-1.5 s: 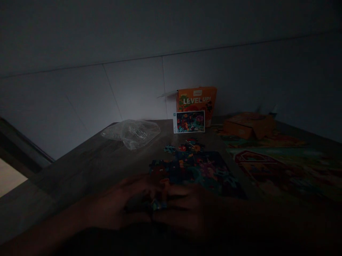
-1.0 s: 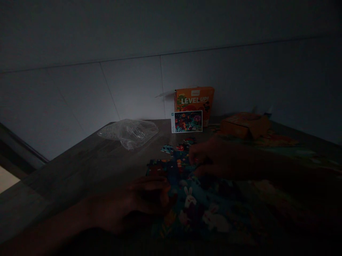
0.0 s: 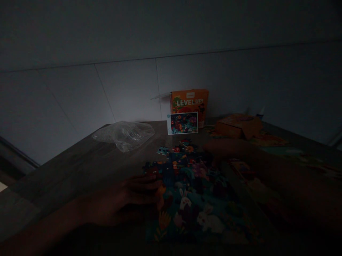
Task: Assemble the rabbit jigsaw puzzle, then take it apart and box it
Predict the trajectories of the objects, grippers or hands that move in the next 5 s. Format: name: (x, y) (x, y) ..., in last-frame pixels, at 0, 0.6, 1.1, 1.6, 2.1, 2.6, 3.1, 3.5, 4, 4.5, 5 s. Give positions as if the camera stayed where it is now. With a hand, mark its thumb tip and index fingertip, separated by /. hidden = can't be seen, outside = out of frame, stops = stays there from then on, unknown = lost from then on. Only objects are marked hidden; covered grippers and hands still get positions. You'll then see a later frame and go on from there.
teal patterned puzzle piece: hidden hidden hidden hidden (202, 165) (168, 190) (163, 200) (146, 211) (148, 225) (142, 228) (144, 232)
left hand: (144, 217)/(164, 202) (146, 213)/(162, 181) (146, 213)/(163, 181) (146, 212)/(163, 181) (146, 213)/(162, 178) (146, 220)/(154, 172) (153, 206)/(164, 189) (143, 200)/(157, 199) (130, 237)/(160, 202) (121, 236)/(157, 216) (125, 241)/(156, 227)
right hand: (211, 169)/(211, 160) (212, 167)/(217, 157) (211, 173)/(206, 161) (204, 161)/(198, 154) (215, 192)/(211, 178) (169, 182)/(175, 179) (165, 187)/(167, 188) (164, 197)/(165, 202) (165, 196)/(168, 201) stops

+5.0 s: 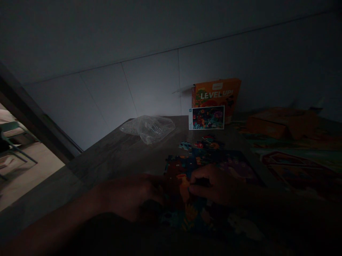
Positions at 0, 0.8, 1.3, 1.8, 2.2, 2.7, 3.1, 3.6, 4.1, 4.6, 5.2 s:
orange lion puzzle piece: hidden hidden hidden hidden hidden hidden (214, 143) (210, 141) (198, 151) (188, 149) (186, 151)
left hand: (156, 222)/(185, 217) (175, 196)/(193, 183) (170, 174)/(176, 160) (169, 160)/(172, 150) (184, 149)/(186, 142) (187, 140)/(184, 138) (206, 169)/(215, 155) (200, 150)/(202, 138) (198, 149)/(195, 149) (189, 146)/(185, 141) (187, 147)/(187, 141)
right hand: (190, 188)/(194, 194) (187, 195)/(188, 195) (228, 137)/(233, 139) (213, 159)/(222, 157) (216, 139)/(220, 139) (213, 143)/(220, 145) (210, 145)/(219, 144) (216, 136)/(215, 134) (205, 151)/(199, 144) (207, 150)/(201, 146) (208, 149)/(202, 147)

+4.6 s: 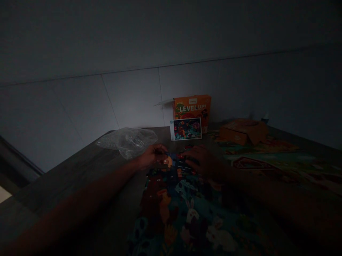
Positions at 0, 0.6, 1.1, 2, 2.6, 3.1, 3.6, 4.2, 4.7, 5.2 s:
left hand: (170, 158)/(167, 153) (168, 159)/(168, 152) (170, 161)/(167, 159) (167, 162)/(171, 158) (161, 152)/(167, 148) (165, 163)/(170, 167) (179, 170)/(186, 166) (175, 171)/(183, 163) (174, 170)/(182, 163) (185, 205)/(188, 185)
right hand: (187, 160)/(182, 157) (188, 160)/(183, 157) (189, 159)/(183, 158) (190, 160)/(184, 159) (191, 157)/(184, 151) (193, 153)/(186, 151) (194, 152)/(192, 143) (195, 153)/(194, 152) (193, 155)/(189, 152) (195, 156)/(189, 145)

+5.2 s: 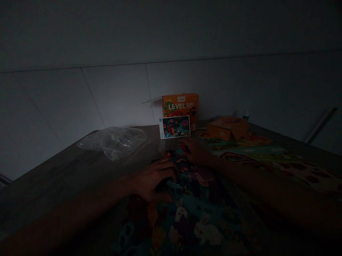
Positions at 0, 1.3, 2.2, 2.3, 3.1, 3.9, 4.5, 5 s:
light blue leaf puzzle piece: hidden (159, 176) (148, 163) (143, 157) (157, 170) (158, 192) stops
pink and teal puzzle piece: hidden hidden (180, 152) (180, 152) (181, 147) (168, 159) (154, 163) (142, 165)
left hand: (173, 203)/(177, 183) (170, 166)/(170, 161) (140, 161)/(146, 157) (135, 157)/(142, 153) (156, 168)/(157, 165) (164, 162)/(162, 161) (154, 161)/(158, 152) (142, 162)/(141, 161)
right hand: (184, 153)/(179, 143) (183, 150)/(180, 148) (184, 151)/(181, 148) (184, 150)/(181, 148) (184, 144)/(183, 145) (172, 161)/(173, 165) (176, 153)/(171, 153) (175, 158)/(169, 158)

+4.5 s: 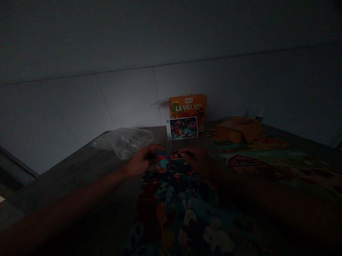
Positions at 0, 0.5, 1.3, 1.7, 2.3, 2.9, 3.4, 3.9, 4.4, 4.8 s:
pink and teal puzzle piece: (162, 163) (150, 164) (168, 227) (168, 236) stops
dark blue corner puzzle piece: hidden hidden hidden hidden hidden (181, 187) (165, 177) (150, 160) stops
left hand: (161, 161)/(165, 153) (151, 161)/(149, 161) (165, 219)/(172, 216) (162, 201)/(172, 208) (163, 192)/(169, 170) (161, 193)/(169, 174) (162, 184)/(164, 173) (152, 163)/(144, 167) (151, 164)/(145, 167) (150, 165)/(146, 168)
right hand: (183, 154)/(179, 154) (182, 159)/(177, 159) (193, 148)/(189, 147) (195, 160)/(200, 159) (213, 188)/(213, 174) (189, 201)/(183, 188) (170, 180)/(166, 167) (176, 166)/(173, 164) (176, 167)/(173, 166) (176, 166)/(174, 168)

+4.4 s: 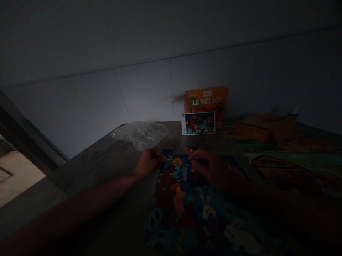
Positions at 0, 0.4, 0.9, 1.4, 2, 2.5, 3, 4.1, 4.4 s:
left hand: (166, 157)/(161, 160) (165, 158)/(161, 160) (164, 158)/(163, 160) (164, 157)/(163, 159) (164, 158)/(162, 161) (165, 159)/(165, 159) (179, 185)/(186, 161) (162, 154)/(161, 154) (136, 139)/(130, 148)
right hand: (193, 161)/(190, 161) (193, 161)/(190, 163) (195, 160)/(191, 162) (194, 160)/(191, 162) (194, 160)/(192, 163) (195, 160)/(192, 163) (196, 161)/(194, 144) (214, 145)/(222, 146) unknown

